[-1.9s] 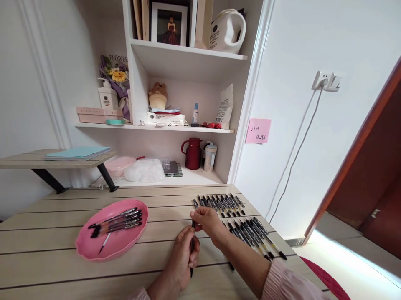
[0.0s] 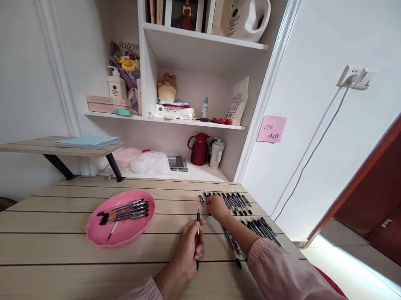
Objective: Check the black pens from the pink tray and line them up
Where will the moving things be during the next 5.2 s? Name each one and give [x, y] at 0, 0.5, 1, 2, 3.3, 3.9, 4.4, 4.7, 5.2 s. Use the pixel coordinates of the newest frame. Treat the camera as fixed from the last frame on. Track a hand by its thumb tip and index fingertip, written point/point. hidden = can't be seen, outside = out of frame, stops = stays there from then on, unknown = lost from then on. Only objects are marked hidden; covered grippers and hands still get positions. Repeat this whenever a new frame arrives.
black gel pen: [198, 239] [198, 239] [196, 218] [200, 201] stops
black gel pen: hidden hidden hidden hidden hidden [134, 210] [214, 258] [218, 265] [208, 266]
clear pen cap with black clip: hidden hidden hidden hidden hidden hidden [224, 233] [227, 237] [239, 212]
left hand: [200, 223]/[204, 223] [200, 223]/[204, 223] [199, 204]/[199, 207] [202, 195]/[198, 193] [152, 199]/[156, 200] [133, 218]/[131, 223] [222, 259]/[214, 255] [228, 263]/[223, 262] [218, 255]/[217, 248]
right hand: [209, 208]/[206, 207] [205, 206]/[206, 206] [216, 264]/[212, 268] [215, 269]/[205, 266] [216, 272]/[207, 272] [214, 282]/[206, 283] [225, 236]/[217, 239] [226, 232]/[221, 244] [236, 215]/[232, 213]

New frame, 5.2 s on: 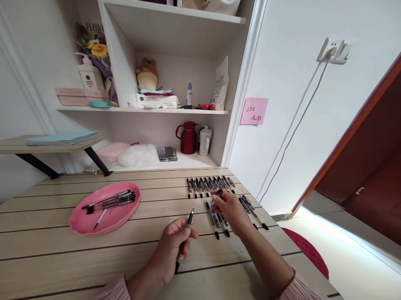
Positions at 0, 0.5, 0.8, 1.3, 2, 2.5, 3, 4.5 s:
clear pen cap with black clip: [217, 193] [204, 212] [206, 219] [206, 212] hidden hidden hidden [208, 218]
right hand: [213, 195]/[211, 195] [207, 217]/[205, 210] [208, 211]/[207, 209] [209, 218]/[207, 216] [191, 209]/[194, 217] [194, 208]/[194, 216] [193, 208]/[193, 216] [211, 204]/[215, 205]

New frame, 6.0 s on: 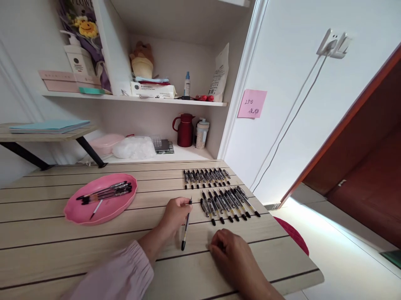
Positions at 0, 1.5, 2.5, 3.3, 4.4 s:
black gel pen: [187, 225] [202, 211] stops
left hand: [191, 207]/[192, 202] [200, 203]/[199, 197] [202, 197]/[199, 196] [160, 188]/[160, 185] [106, 201]/[108, 204]

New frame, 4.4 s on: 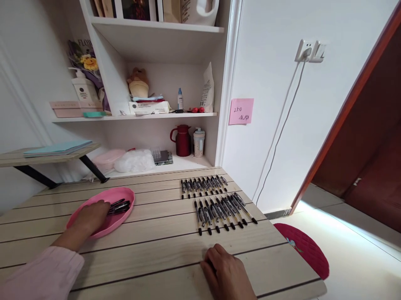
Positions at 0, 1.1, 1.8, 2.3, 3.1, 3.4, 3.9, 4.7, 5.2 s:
black gel pen: [110, 208] [186, 225] [181, 233] [185, 228] [179, 233] [174, 229] [170, 225] stops
clear pen cap with black clip: hidden [192, 209] [191, 212] [191, 211] [198, 198] [200, 194] [191, 210] [193, 216] [192, 216]
left hand: [106, 215]/[107, 218] [191, 220]/[193, 230] [186, 221]/[189, 231] [190, 223]/[194, 226] [182, 218]/[190, 225] [176, 213]/[183, 219] [172, 211]/[178, 214] stops
right hand: [209, 262]/[207, 268] [189, 202]/[191, 213] [191, 203]/[190, 215] [188, 206]/[191, 216] [200, 197]/[200, 195] [199, 195]/[201, 193] [192, 208]/[189, 207] [197, 206]/[195, 209] [193, 215]/[196, 215]

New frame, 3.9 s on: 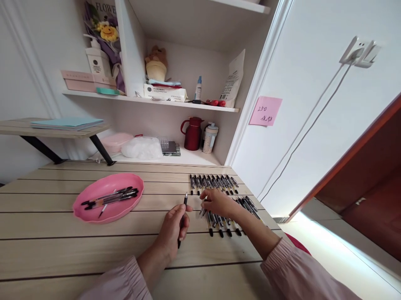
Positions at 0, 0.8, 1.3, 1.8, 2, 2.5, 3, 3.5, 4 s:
black gel pen: [182, 221] [183, 220] [184, 221] [184, 220] [188, 222] [190, 226] stops
clear pen cap with black clip: [203, 208] [204, 213] [203, 213] [206, 211] [206, 217] stops
left hand: [186, 206]/[191, 210] [187, 205]/[192, 209] [189, 206]/[192, 210] [189, 207]/[193, 212] [194, 210]/[198, 215] [199, 213]/[203, 219] stops
right hand: [205, 205]/[200, 203] [209, 204]/[207, 206] [205, 212]/[207, 213] [205, 214]/[205, 212] [203, 200]/[205, 209] [200, 201]/[201, 206] [201, 202]/[199, 207] [202, 202]/[199, 204] [209, 197]/[205, 198]

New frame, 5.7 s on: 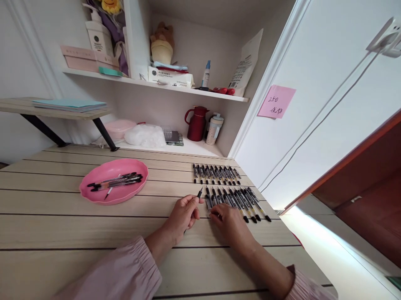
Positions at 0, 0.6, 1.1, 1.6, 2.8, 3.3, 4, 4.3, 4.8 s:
black gel pen: [193, 210] [193, 212] [191, 211] [200, 202] stops
left hand: [200, 198]/[203, 202] [200, 198]/[204, 201] [196, 196]/[199, 200] [201, 192]/[200, 190] [202, 196]/[200, 193] [204, 196]/[202, 193] [203, 196]/[201, 192] [200, 198]/[199, 193] [177, 193]/[184, 187]
right hand: [215, 214]/[211, 218] [212, 212]/[211, 216] [229, 221]/[227, 225] [223, 240]/[215, 245] [225, 252]/[223, 258] [224, 254]/[222, 260] [230, 252]/[224, 258] [258, 254]/[253, 258] [257, 257]/[259, 270]

